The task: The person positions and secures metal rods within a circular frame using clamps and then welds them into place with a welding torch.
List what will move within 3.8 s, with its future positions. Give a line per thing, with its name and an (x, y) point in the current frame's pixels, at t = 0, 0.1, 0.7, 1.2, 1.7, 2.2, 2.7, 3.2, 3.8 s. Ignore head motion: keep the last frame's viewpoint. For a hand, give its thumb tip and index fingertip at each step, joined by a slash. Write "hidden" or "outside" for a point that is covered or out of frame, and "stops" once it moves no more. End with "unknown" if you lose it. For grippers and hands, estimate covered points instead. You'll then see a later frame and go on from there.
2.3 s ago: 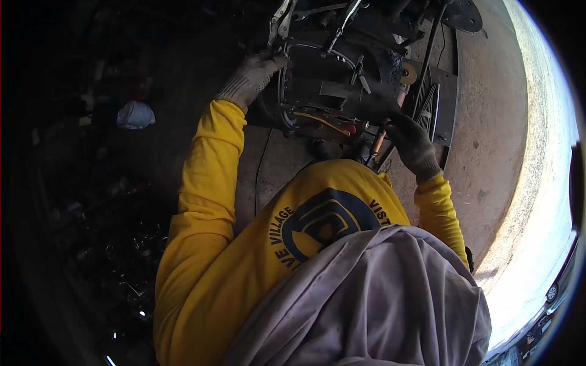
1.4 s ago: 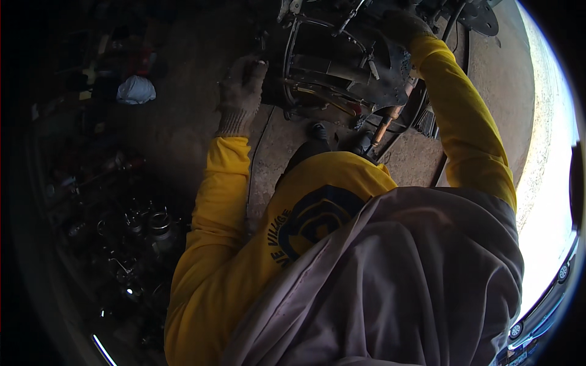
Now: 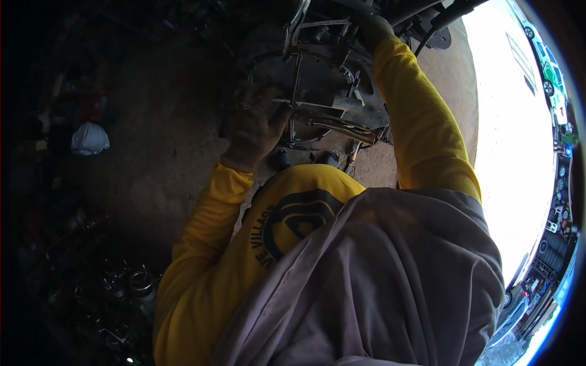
left hand: (288, 106)/(280, 94) (290, 107)/(281, 94) (281, 107)/(288, 98) (279, 97)/(272, 88) (294, 96)/(289, 88) (294, 98)/(285, 88) (292, 100)/(284, 88) (358, 58)/(339, 40) (355, 57)/(341, 60)
right hand: (350, 18)/(354, 20) (350, 18)/(353, 18) (353, 21)/(348, 16) (360, 10)/(381, 9) (351, 16)/(353, 11) (362, 28)/(362, 28) (353, 8)/(355, 8) (345, 24)/(346, 17) (350, 10)/(353, 12)

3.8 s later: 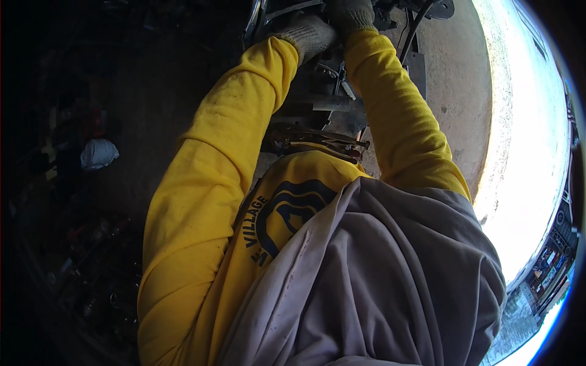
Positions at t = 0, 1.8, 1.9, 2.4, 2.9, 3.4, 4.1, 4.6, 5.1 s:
brass-toned locking pliers: hidden (336, 78) (333, 75) (317, 84) (311, 88) (322, 77) (358, 104) (362, 97) (366, 90)
left hand: (340, 42)/(325, 47) (324, 97)/(327, 65) (320, 95)/(324, 61) (304, 108)/(326, 74) (296, 107)/(315, 76) (309, 91)/(318, 67) (335, 100)/(339, 92) (343, 100)/(336, 95) (338, 94)/(352, 91)
right hand: outside (375, 89)/(346, 62) (373, 78)/(350, 63) (373, 86)/(362, 68) (366, 84)/(362, 69) (363, 78)/(362, 67) (362, 145)/(342, 80) (392, 132)/(364, 71) (405, 85)/(390, 82)

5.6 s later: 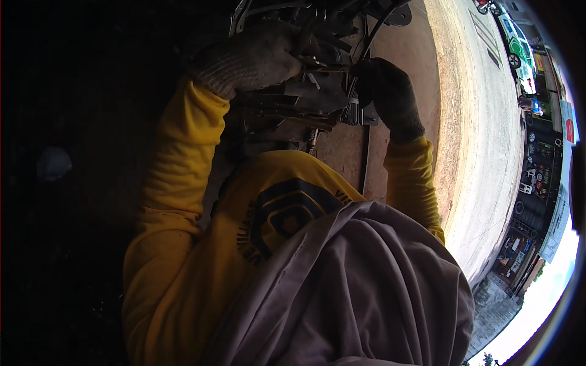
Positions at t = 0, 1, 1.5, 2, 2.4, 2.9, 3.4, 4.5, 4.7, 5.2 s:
brass-toned locking pliers: (319, 62) (309, 60) (313, 59) (312, 61) (307, 67) (307, 64) (312, 66) (310, 66) (315, 68) (329, 77)
left hand: (302, 69)/(308, 62) (312, 60)/(319, 54) (311, 67)/(321, 49) (292, 78)/(314, 52) (294, 81)/(305, 72) (297, 81)/(311, 70) (305, 85)/(305, 74) (302, 84)/(303, 69) (304, 83)/(304, 75) (327, 80)/(315, 80)
right hand: (362, 72)/(353, 70) (327, 54)/(323, 41) (323, 56)/(317, 41) (332, 51)/(320, 34) (305, 52)/(313, 42) (325, 46)/(326, 42) (333, 69)/(327, 74) (334, 79)/(330, 64) (325, 82)/(336, 49) (347, 56)/(340, 51)

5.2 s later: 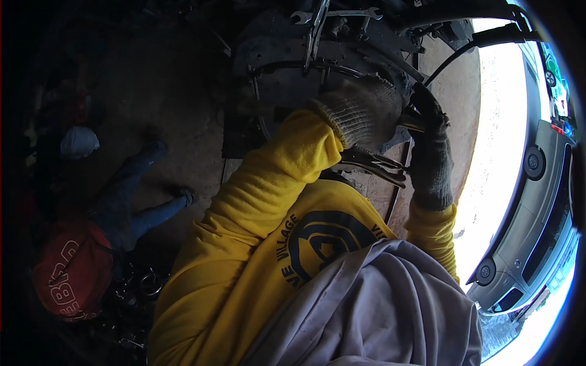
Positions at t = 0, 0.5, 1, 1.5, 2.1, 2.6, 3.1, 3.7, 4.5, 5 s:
brass-toned locking pliers: (403, 119) (376, 109) (378, 109) (381, 101) (376, 103) (391, 107) (404, 110) (375, 106) stops
left hand: (399, 121)/(384, 113) (317, 71)/(307, 67) (328, 87)/(309, 92) (325, 83)/(314, 86) (318, 82)/(302, 87) (404, 117)/(408, 109) (392, 114)/(397, 103) (396, 86)/(404, 72) (310, 108)/(298, 95) (288, 100)/(293, 90)
right hand: (432, 111)/(416, 89) (419, 106)/(412, 85) (417, 102)/(414, 79) (415, 97)/(414, 76) (425, 93)/(420, 77) (418, 100)/(411, 82) (409, 98)/(399, 81) (432, 108)/(411, 98) (412, 94)/(413, 85) (380, 52)/(385, 49)

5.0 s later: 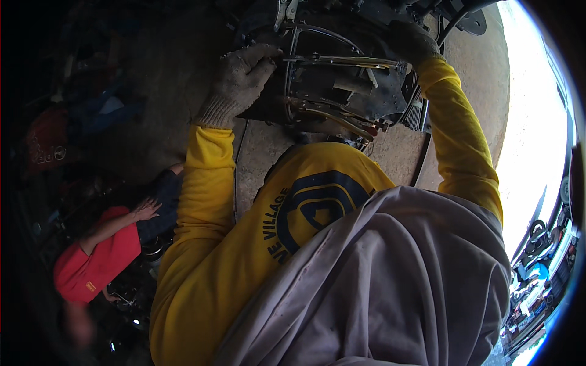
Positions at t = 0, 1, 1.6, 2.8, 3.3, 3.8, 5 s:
metal-handled hammer: (371, 20) hidden hidden (439, 6) (325, 69) (333, 56) (330, 78)
left hand: (270, 62)/(277, 54) (268, 65)/(275, 55) (274, 71)/(277, 62) (276, 65)/(285, 53) (277, 51)/(283, 40) (280, 56)/(292, 41) (280, 55)/(291, 41)
right hand: (382, 30)/(389, 30) (372, 40)/(376, 36) (376, 40)/(378, 33) (433, 62)/(438, 41) (357, 113)/(343, 85) (362, 95)/(340, 57) (360, 90)/(329, 57)

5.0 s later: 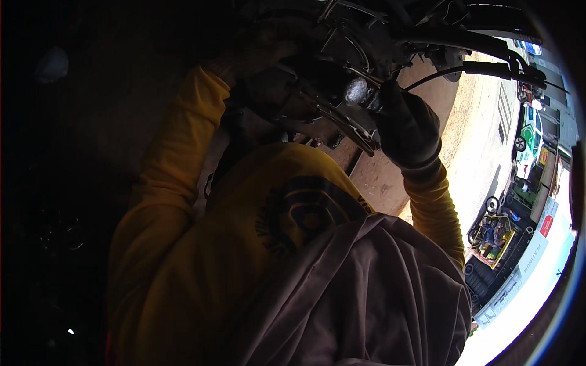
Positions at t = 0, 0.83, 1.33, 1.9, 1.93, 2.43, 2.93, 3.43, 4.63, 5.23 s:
brass-toned locking pliers: (359, 75) (359, 75) (359, 75) (359, 75) (359, 75) (359, 75) (359, 75) (359, 75) (353, 81) (401, 86)
metal-handled hammer: (359, 91) (395, 97) (333, 87) (336, 86) (351, 86) (366, 94) (381, 86) (393, 74) (381, 51) hidden
left hand: (300, 47)/(314, 38) (301, 47)/(316, 37) (298, 48)/(313, 42) (299, 47)/(315, 38) (299, 46)/(316, 37) (302, 45)/(316, 38) (301, 49)/(318, 41) (294, 46)/(302, 34) (347, 93)/(348, 87) (390, 81)/(398, 73)
right hand: (375, 109)/(381, 79) (388, 119)/(395, 95) (367, 117)/(361, 107) (368, 117)/(365, 97) (365, 116)/(362, 97) (373, 112)/(373, 95) (386, 100)/(378, 90) (391, 104)/(390, 99) (388, 88)/(399, 78) (429, 114)/(435, 92)

